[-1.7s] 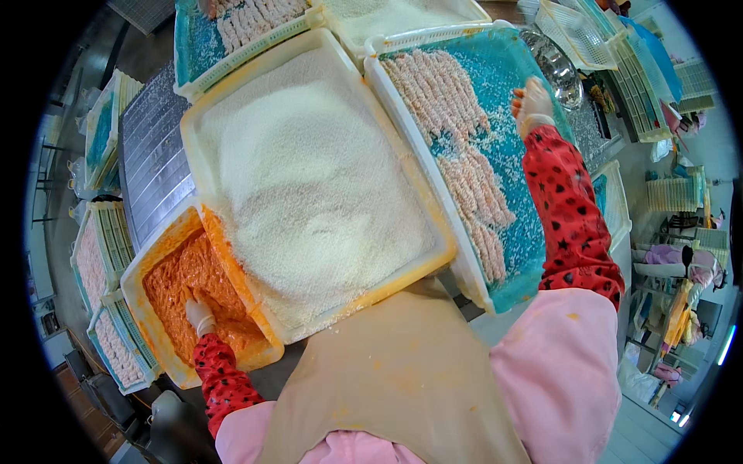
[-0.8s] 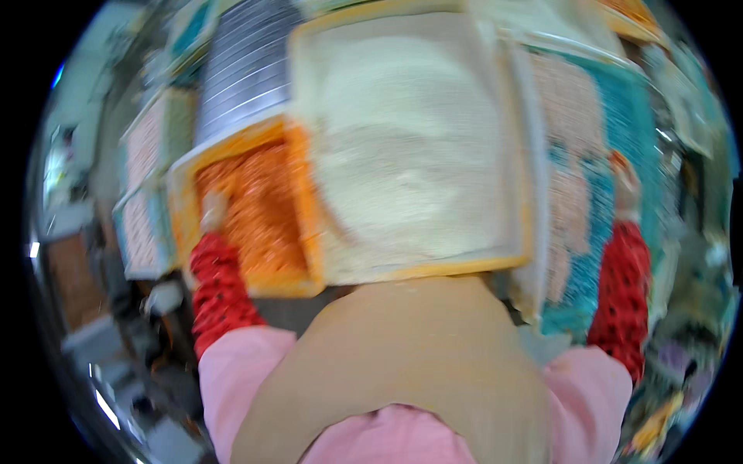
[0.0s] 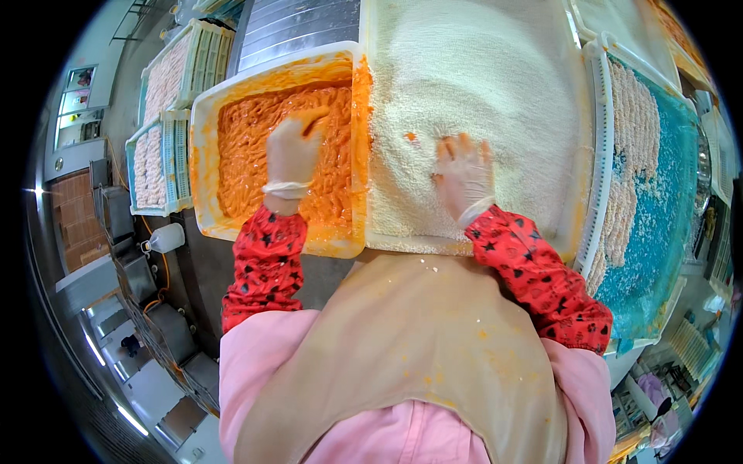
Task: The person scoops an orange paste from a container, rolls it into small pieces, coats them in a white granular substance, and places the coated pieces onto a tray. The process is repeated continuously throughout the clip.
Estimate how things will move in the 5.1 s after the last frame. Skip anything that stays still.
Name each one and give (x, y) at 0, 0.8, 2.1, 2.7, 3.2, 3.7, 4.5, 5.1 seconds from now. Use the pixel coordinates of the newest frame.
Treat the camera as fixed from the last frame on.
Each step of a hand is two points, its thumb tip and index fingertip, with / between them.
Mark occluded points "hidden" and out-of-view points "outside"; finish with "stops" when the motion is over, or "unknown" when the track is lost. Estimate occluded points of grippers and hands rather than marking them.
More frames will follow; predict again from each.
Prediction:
orange paste strip: (412, 137) (635, 283) hidden hidden hidden hidden hidden hidden
orange paste strip: hidden hidden (442, 127) (448, 131) (636, 294) (601, 284) hidden hidden
orange paste strip: hidden hidden hidden hidden hidden hidden (475, 146) (437, 154)
left hand: (323, 120)/(323, 109) (272, 101)/(276, 91) (412, 103)/(415, 94) (306, 103)/(299, 90) (269, 92)/(265, 89) (274, 110)/(275, 107) (426, 130)/(431, 124) (308, 107)/(302, 97)
right hand: (434, 170)/(438, 142) (642, 280)/(629, 274) (513, 155)/(509, 149) (453, 104)/(435, 113) (651, 285)/(644, 280) (614, 290)/(611, 278) (539, 144)/(535, 136) (445, 143)/(446, 148)

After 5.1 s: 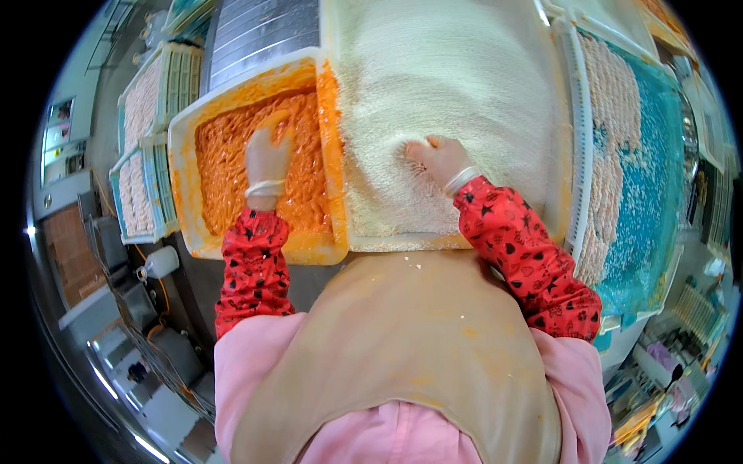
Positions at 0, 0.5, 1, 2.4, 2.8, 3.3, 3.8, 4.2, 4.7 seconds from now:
orange paste strip: (413, 158) (675, 152) (621, 81) hidden hidden hidden hidden hidden hidden
orange paste strip: hidden hidden hidden hidden hidden (286, 121) (455, 155) (459, 158) (640, 151)
left hand: (286, 131)/(280, 122) (255, 173)/(244, 168) (231, 185)/(228, 185) (316, 121)/(319, 114) (283, 180)/(277, 172) (282, 120)/(288, 118) (413, 121)/(417, 103) (314, 139)/(321, 123) (279, 150)/(265, 139)
right hand: (419, 147)/(421, 152) (678, 131)/(671, 127) (647, 66)/(632, 61) (531, 174)/(531, 157) (470, 182)/(476, 160) (489, 186)/(482, 172) (490, 136)/(489, 136) (442, 172)/(454, 151) (657, 143)/(647, 132)

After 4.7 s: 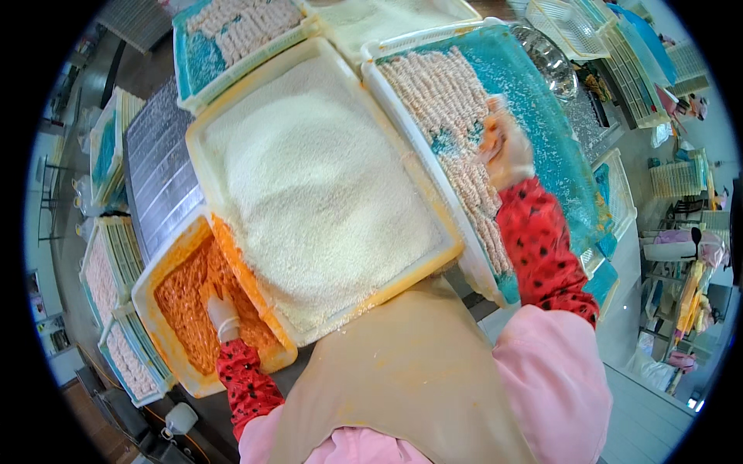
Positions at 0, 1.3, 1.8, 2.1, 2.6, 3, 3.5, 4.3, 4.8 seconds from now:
orange paste strip: hidden (250, 255) (301, 254) (295, 247) (539, 168) (508, 177) hidden hidden hidden
orange paste strip: hidden hidden hidden hidden hidden hidden hidden (221, 275) (291, 252)
left hand: (221, 286)/(207, 281) (235, 251)/(244, 245) (222, 279)/(219, 272) (224, 279)/(217, 270) (214, 277)/(213, 276) (221, 287)/(222, 286) (201, 271)/(198, 262) (214, 276)/(215, 270) (266, 256)/(262, 251)
right hand: (500, 108)/(489, 105) (430, 195)/(416, 186) (311, 260)/(303, 235) (290, 241)/(296, 242) (541, 151)/(529, 153) (527, 168)/(515, 161) (533, 210)/(533, 193) (414, 241)/(404, 227) (335, 256)/(335, 235)

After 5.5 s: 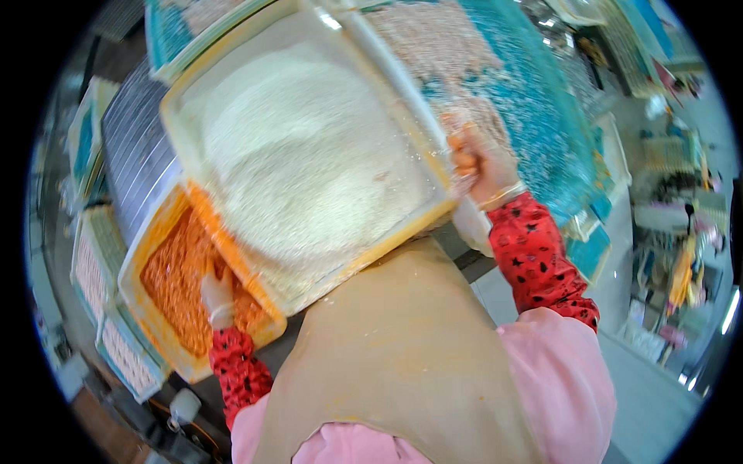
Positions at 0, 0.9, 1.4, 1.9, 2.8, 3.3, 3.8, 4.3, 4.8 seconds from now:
orange paste strip: (461, 148) (507, 132) hidden hidden hidden hidden hidden hidden hidden
orange paste strip: hidden hidden (214, 212) (283, 189) stops
orange paste strip: hidden hidden hidden hidden hidden hidden (171, 256) (305, 200) hidden
left hand: (225, 268)/(210, 261) (219, 261)/(215, 260) (210, 212)/(215, 206) (223, 245)/(218, 242) (232, 238)/(227, 231) (184, 250)/(188, 244) (178, 257)/(173, 248) (287, 196)/(288, 186) (207, 215)/(205, 206)
right hand: (471, 122)/(453, 124) (533, 147)/(526, 141) (454, 170)/(440, 161) (378, 186)/(373, 179) (365, 183)/(358, 182) (366, 175)/(358, 178) (364, 176)/(356, 179) (366, 176)/(358, 179) (306, 211)/(302, 175)

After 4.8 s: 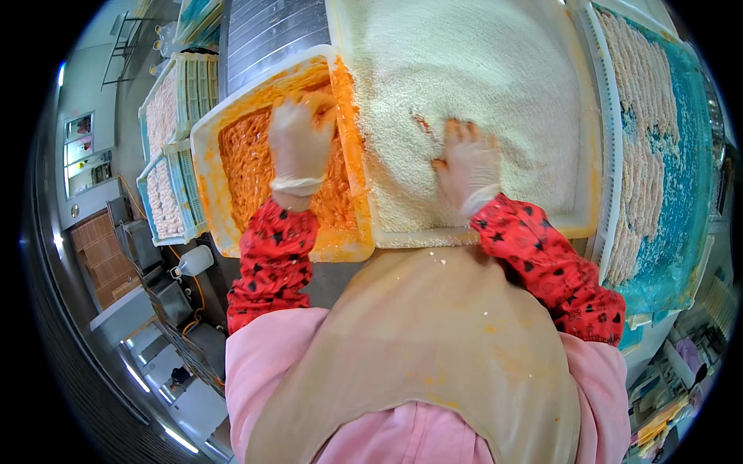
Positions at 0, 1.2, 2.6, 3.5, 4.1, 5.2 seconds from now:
orange paste strip: hidden hidden (435, 132) (672, 187) hidden hidden
left hand: (330, 114)/(332, 104) (317, 135)/(313, 130) (330, 124)/(327, 114) (310, 95)/(306, 98) (279, 119)/(290, 103) (435, 117)/(436, 111)
right hand: (437, 156)/(450, 118) (679, 178)/(671, 165) (445, 153)/(456, 132) (683, 173)/(681, 167) (671, 222)/(671, 210) (477, 139)/(481, 128)

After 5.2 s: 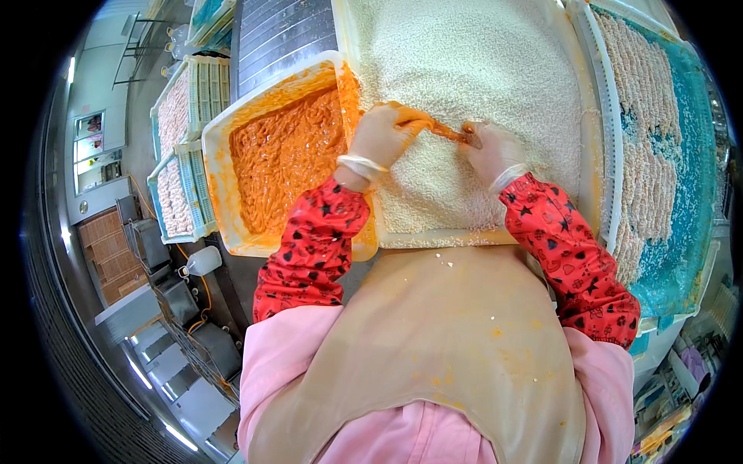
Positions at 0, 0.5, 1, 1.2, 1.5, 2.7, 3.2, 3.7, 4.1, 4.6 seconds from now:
orange paste strip: (442, 130) (416, 127) (479, 141) (596, 170) (687, 198) hidden hidden hidden hidden hidden
orange paste strip: hidden hidden hidden hidden hidden (445, 145) (444, 134) (691, 166) (658, 75) hidden
left hand: (420, 123)/(422, 118) (379, 112)/(377, 102) (314, 119)/(310, 114) (303, 128)/(300, 127) (285, 113)/(283, 109) (412, 111)/(421, 103) (331, 137)/(331, 124) (345, 151)/(341, 141) (324, 146)/(320, 145) (285, 119)/(282, 117)
right hand: (466, 143)/(470, 132) (430, 144)/(434, 117) (489, 106)/(464, 114) (606, 151)/(586, 138) (699, 190)/(692, 185) (514, 128)/(515, 123) (441, 149)/(450, 142) (706, 144)/(700, 135) (667, 61)/(661, 66) (681, 142)/(677, 136)

